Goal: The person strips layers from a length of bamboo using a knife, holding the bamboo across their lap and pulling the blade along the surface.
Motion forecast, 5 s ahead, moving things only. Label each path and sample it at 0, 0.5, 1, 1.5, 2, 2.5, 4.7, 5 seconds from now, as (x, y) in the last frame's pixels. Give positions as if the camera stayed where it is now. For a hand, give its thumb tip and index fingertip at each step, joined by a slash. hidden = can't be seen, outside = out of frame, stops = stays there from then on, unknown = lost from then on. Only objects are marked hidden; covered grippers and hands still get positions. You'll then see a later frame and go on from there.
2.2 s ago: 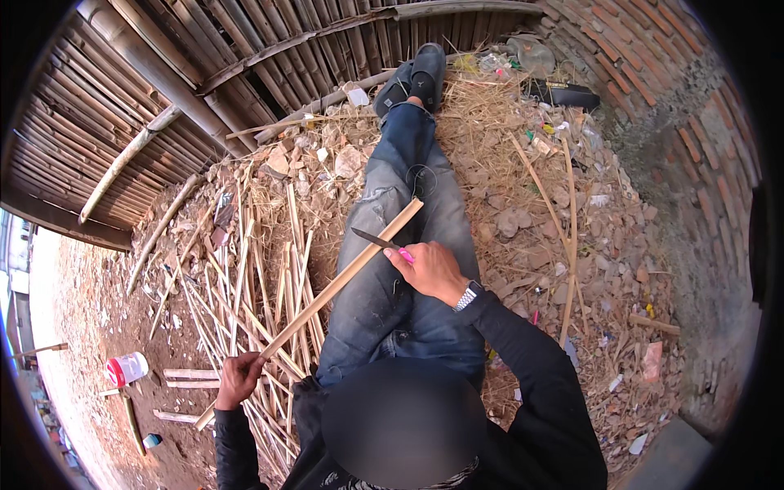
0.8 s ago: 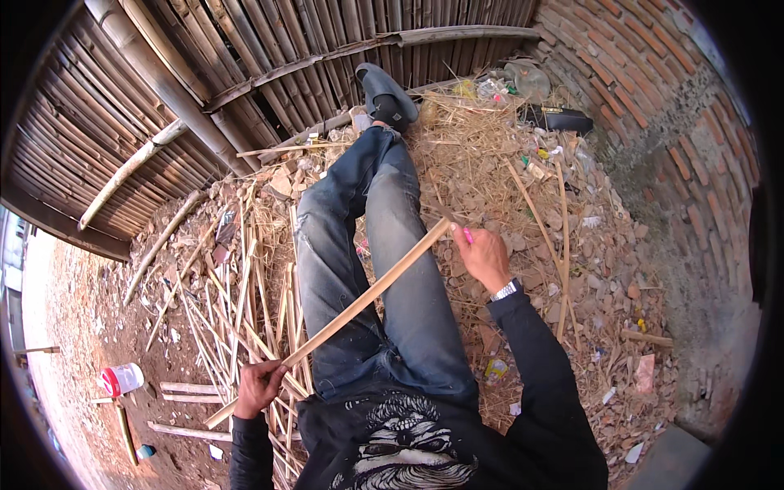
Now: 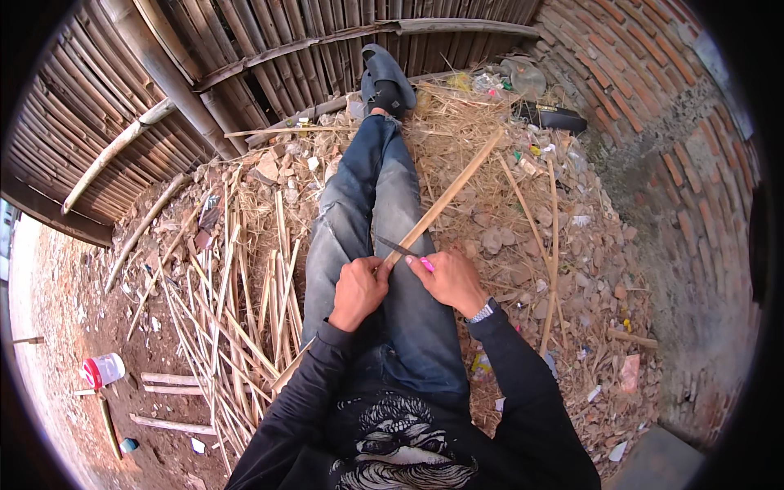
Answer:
long flat bamboo strip: (394, 256) (366, 292) (343, 306) (382, 276) (387, 270) (403, 253) (426, 218) (427, 214)
knife with pink handle: (410, 255) (424, 244) (486, 202) (449, 231) (480, 210) (452, 237) (425, 253) (429, 256)
left hand: (385, 263)/(380, 270) (342, 322)/(338, 323) (303, 349)/(301, 349) (325, 354)/(314, 322) (299, 353)/(287, 353) (332, 330)/(320, 332) (368, 297)/(353, 304) (370, 294)/(356, 302)
right hand: (411, 260)/(433, 276) (425, 248)/(445, 266) (482, 208)/(489, 232) (444, 236)/(453, 246) (482, 212)/(478, 228) (459, 236)/(457, 258) (435, 249)/(440, 272) (434, 249)/(448, 273)

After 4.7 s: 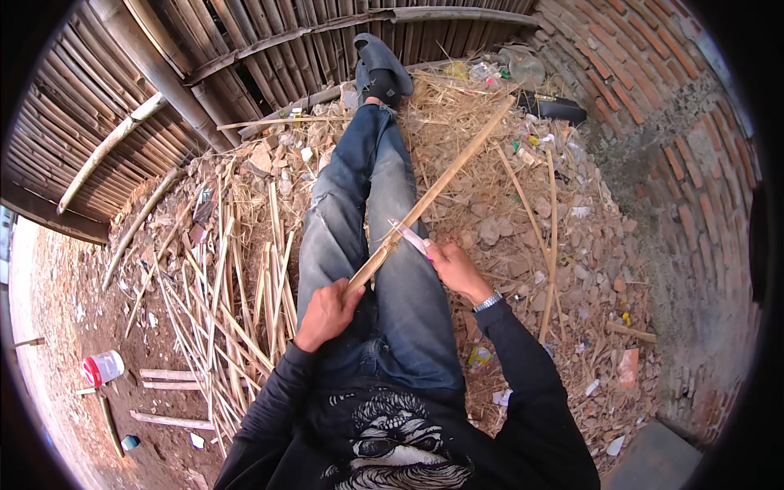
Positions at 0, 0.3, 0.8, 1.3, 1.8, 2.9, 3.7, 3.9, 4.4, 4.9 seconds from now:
long flat bamboo strip: (420, 208) (421, 204) (423, 208) (417, 205) (405, 227) (398, 225) (370, 258) (347, 281) (380, 251) (410, 217)
knife with pink handle: (419, 244) (423, 247) (411, 223) (396, 270) (478, 204) (416, 218) (451, 192) (461, 177) (417, 217) (405, 235)
left hand: (360, 290)/(346, 297) (363, 286)/(349, 295) (363, 291)/(350, 296) (359, 283)/(349, 290) (342, 304)/(331, 317) (321, 296)/(311, 325) (293, 334)/(283, 355) (269, 351)/(257, 372) (306, 332)/(295, 350) (357, 278)/(348, 298)
right hand: (429, 240)/(435, 263) (429, 239)/(443, 265) (399, 239)/(414, 246) (400, 274)/(415, 282) (483, 210)/(477, 226) (422, 216)/(427, 236) (453, 192)/(456, 211) (462, 176)/(462, 194) (423, 216)/(429, 237) (411, 233)/(423, 257)

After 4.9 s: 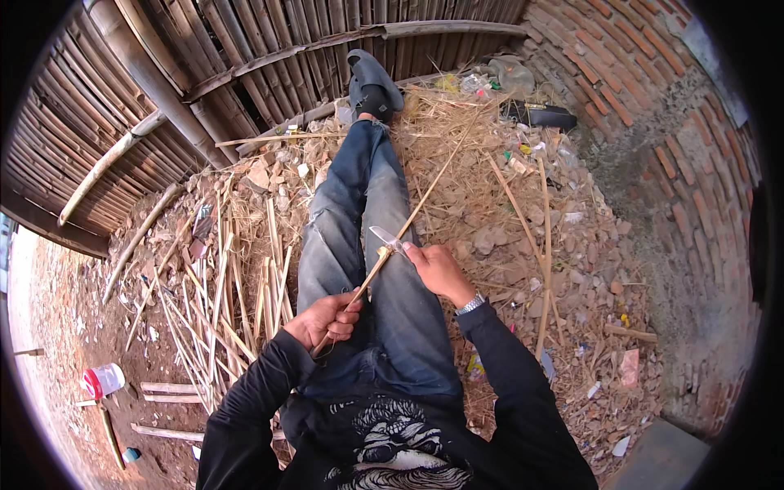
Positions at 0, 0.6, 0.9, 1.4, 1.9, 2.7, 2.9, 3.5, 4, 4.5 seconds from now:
long flat bamboo strip: (403, 230) (374, 259) (390, 242) (423, 215) (432, 203) (418, 201) (421, 197) (412, 194) (420, 214) (391, 205)
knife with pink handle: (399, 247) (446, 202) (409, 231) (405, 248) (412, 237) (383, 269) (411, 251) (421, 253) (380, 277) (375, 316)
left hand: (354, 291)/(345, 310) (297, 335)/(289, 362) (322, 319)/(314, 349) (362, 289)/(356, 314) (355, 296)/(348, 315) (356, 307)/(357, 335) (356, 308)/(359, 336) (344, 310)/(346, 337) (348, 312)/(345, 333) (345, 301)/(349, 328)
right hand: (405, 246)/(417, 268) (449, 202)/(450, 224) (416, 226)/(423, 247) (416, 242)/(425, 268) (397, 258)/(402, 262) (390, 269)/(395, 267) (400, 262)/(404, 267) (406, 266)/(409, 260) (391, 275)/(395, 273) (378, 302)/(387, 303)

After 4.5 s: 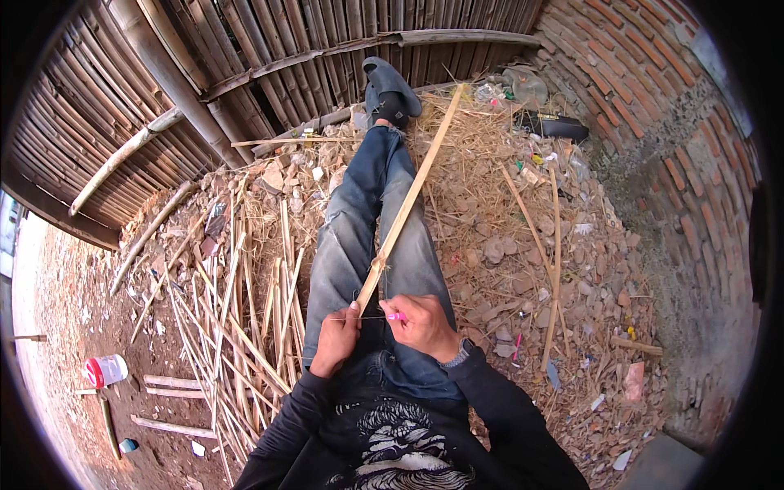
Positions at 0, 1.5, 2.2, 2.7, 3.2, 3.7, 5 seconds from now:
long flat bamboo strip: (405, 209) (423, 250) (419, 253) (425, 241) stops
knife with pink handle: (386, 317) (424, 278) (453, 237) (438, 250) (428, 253) (448, 253) (446, 248)
left hand: (356, 302)/(359, 330) (384, 317)/(388, 335) (382, 321)/(383, 337) (385, 328)/(379, 329) (377, 325)/(374, 329) (379, 319)/(384, 329) (384, 320)/(387, 313)
right hand: (390, 303)/(398, 305) (424, 273)/(436, 287) (439, 251)/(442, 266) (419, 266)/(429, 268) (419, 269)/(426, 272) (435, 261)/(441, 271) (448, 248)/(445, 274)

